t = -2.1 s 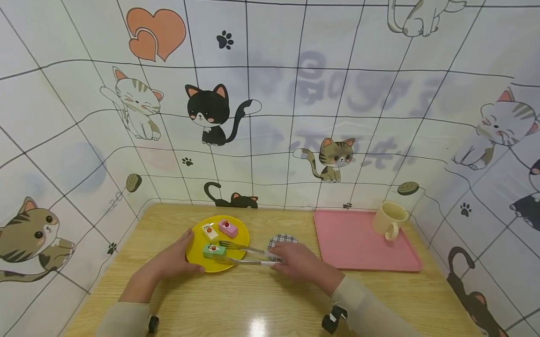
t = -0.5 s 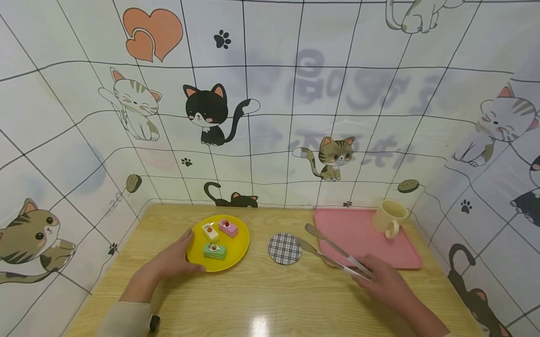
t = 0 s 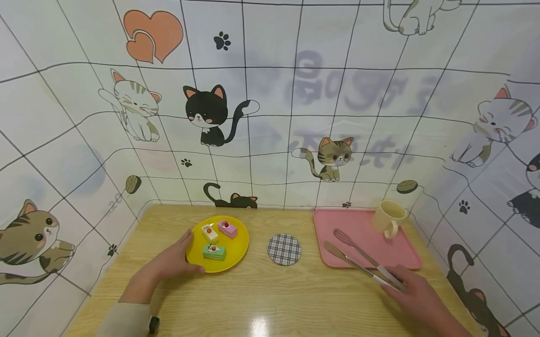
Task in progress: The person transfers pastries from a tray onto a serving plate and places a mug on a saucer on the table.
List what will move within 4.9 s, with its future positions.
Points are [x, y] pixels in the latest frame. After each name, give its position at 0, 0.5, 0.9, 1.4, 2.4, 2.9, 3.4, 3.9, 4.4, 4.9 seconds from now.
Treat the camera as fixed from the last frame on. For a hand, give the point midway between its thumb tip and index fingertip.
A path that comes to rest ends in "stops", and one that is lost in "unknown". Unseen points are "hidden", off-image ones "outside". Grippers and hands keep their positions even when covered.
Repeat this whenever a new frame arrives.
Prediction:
metal serving tongs: [376, 271] [393, 278] [398, 281] [401, 283] [398, 281] stops
right hand: [383, 278] [400, 283] [405, 289] [409, 291] [405, 288] [403, 283] [410, 265] [407, 236] [403, 228] [400, 229]

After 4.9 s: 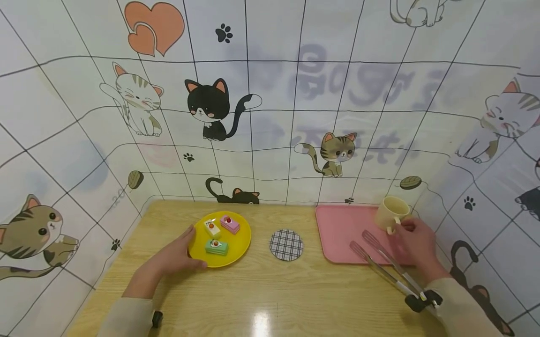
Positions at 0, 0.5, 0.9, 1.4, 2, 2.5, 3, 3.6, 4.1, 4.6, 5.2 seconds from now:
cream mug: [391, 213] [391, 213] [391, 214] [388, 215] [386, 213] [381, 211] [371, 211] [360, 213] [349, 215] [338, 218] [326, 222]
right hand: [403, 226] [403, 227] [404, 227] [403, 229] [404, 225] [403, 225] [394, 222] [381, 223] [371, 224] [361, 227] [349, 229]

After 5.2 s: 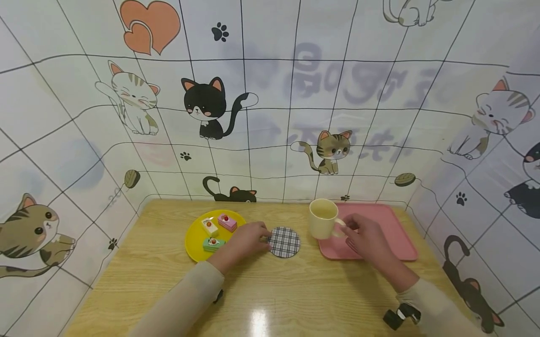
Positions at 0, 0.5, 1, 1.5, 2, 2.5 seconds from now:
cream mug: [322, 219] [305, 223] [296, 229] [290, 231] stops
right hand: [345, 226] [326, 230] [317, 234] [312, 237] stops

